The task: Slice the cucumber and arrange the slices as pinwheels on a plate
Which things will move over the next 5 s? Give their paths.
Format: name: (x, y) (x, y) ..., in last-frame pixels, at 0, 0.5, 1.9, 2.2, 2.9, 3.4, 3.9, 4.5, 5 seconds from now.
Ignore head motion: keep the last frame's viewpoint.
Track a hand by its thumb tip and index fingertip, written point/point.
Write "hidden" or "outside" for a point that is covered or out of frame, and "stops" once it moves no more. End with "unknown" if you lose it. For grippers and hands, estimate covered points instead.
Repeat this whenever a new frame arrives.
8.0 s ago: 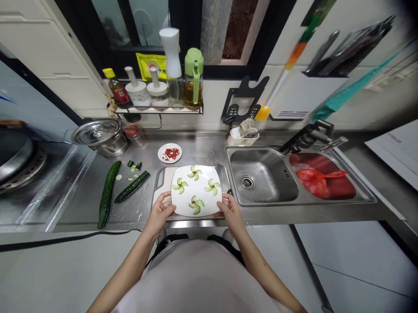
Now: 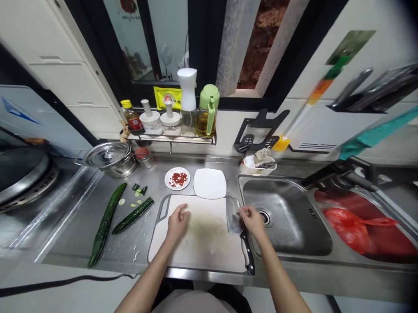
black-handled cleaver: (240, 231) (239, 229) (245, 232) (232, 227) (212, 228) (212, 228) (212, 228) (208, 229) (203, 230)
shorter cucumber with a cut end: (133, 216) (133, 216) (170, 228) (175, 234) stops
left hand: (189, 211)/(187, 206) (162, 212)/(162, 207) (176, 231)/(178, 219) (184, 235)/(187, 223) (191, 230)/(193, 220) stops
right hand: (239, 207)/(241, 212) (238, 236)/(244, 236) (241, 231)/(242, 232) (230, 231)/(230, 230) (217, 235)/(216, 233) (217, 236)/(215, 234) (218, 236)/(216, 234) (213, 235)/(212, 234) (207, 236)/(206, 233)

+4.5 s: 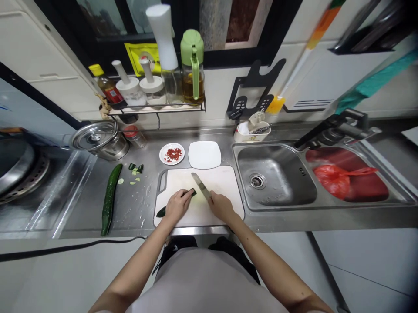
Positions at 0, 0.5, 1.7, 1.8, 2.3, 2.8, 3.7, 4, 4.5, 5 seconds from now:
black-handled cleaver: (206, 193) (202, 194) (199, 194) (199, 195) (203, 200) (199, 196) (199, 197) (199, 196) (207, 193) (215, 197)
left hand: (190, 196)/(194, 190) (189, 197)/(194, 190) (189, 196)/(194, 190) (189, 196)/(194, 190) (189, 196)/(194, 190) (190, 196)/(194, 190) (190, 196)/(193, 190) (190, 196)/(193, 190) (188, 196)/(190, 187) (201, 189)/(201, 184)
right hand: (211, 198)/(211, 197) (206, 198)/(205, 197) (205, 201)/(204, 199) (205, 201)/(204, 200) (209, 207)/(207, 205) (205, 202)/(203, 201) (204, 202)/(203, 201) (204, 202)/(202, 201) (213, 199)/(212, 197) (217, 202)/(216, 191)

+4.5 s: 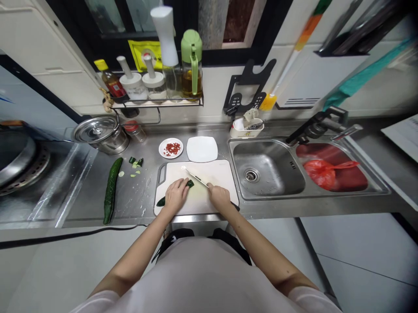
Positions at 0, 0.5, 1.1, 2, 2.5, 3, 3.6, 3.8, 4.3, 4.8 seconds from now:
black-handled cleaver: (205, 184) (212, 188) (213, 189) (214, 185) (213, 186) (205, 184) (198, 186) (198, 186) (200, 189) (204, 193)
thin cucumber slice: (198, 178) (199, 179) (194, 176) (171, 166) stops
left hand: (187, 187)/(188, 178) (199, 180)/(199, 175) (195, 175)/(194, 175) (170, 165)/(169, 166) (167, 163)/(167, 163) (190, 185)/(192, 182) stops
right hand: (211, 189)/(209, 188) (214, 192)/(213, 182) (217, 195)/(216, 185) (218, 190)/(218, 186) (216, 189)/(216, 186) (206, 187)/(207, 189) (201, 189)/(202, 189) (201, 190)/(202, 189) (204, 193)/(203, 192) (207, 198)/(206, 198)

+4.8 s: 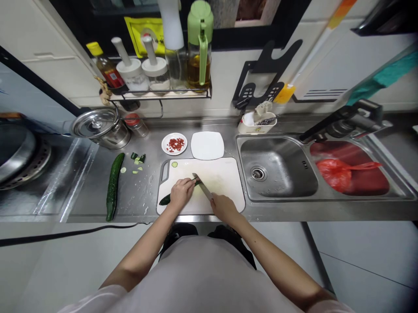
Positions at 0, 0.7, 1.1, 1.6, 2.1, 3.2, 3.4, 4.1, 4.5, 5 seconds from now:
black-handled cleaver: (208, 194) (204, 190) (203, 189) (201, 187) (202, 186) (214, 189) (216, 189) (222, 184) stops
thin cucumber slice: hidden hidden hidden hidden hidden (200, 183) (199, 181) (178, 165) stops
left hand: (194, 184)/(196, 181) (194, 184)/(196, 181) (194, 184)/(196, 181) (194, 184)/(196, 181) (194, 184)/(196, 180) (201, 181)/(201, 180) (199, 179)/(199, 178) (178, 164)/(177, 164) (178, 163)/(177, 162) (168, 162)/(170, 161)
right hand: (212, 200)/(211, 199) (208, 195)/(208, 194) (207, 193)/(206, 193) (204, 191)/(204, 192) (205, 190)/(205, 190) (219, 193)/(214, 182) (219, 193)/(215, 182) (227, 190)/(224, 181) (225, 188)/(224, 180) (222, 186)/(221, 182)

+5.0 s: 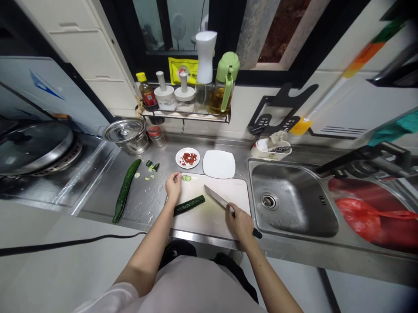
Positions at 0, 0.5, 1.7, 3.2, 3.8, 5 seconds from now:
black-handled cleaver: (226, 204) (223, 202) (208, 206) (209, 209) (207, 207) (219, 202)
left hand: (180, 174)/(181, 174) (196, 202)/(197, 200) (195, 201)/(201, 197) stops
right hand: (229, 208)/(229, 204) (225, 208)/(225, 209) (211, 212)/(211, 209) (213, 217)/(211, 214) (211, 214)/(209, 213) (223, 210)/(222, 200)

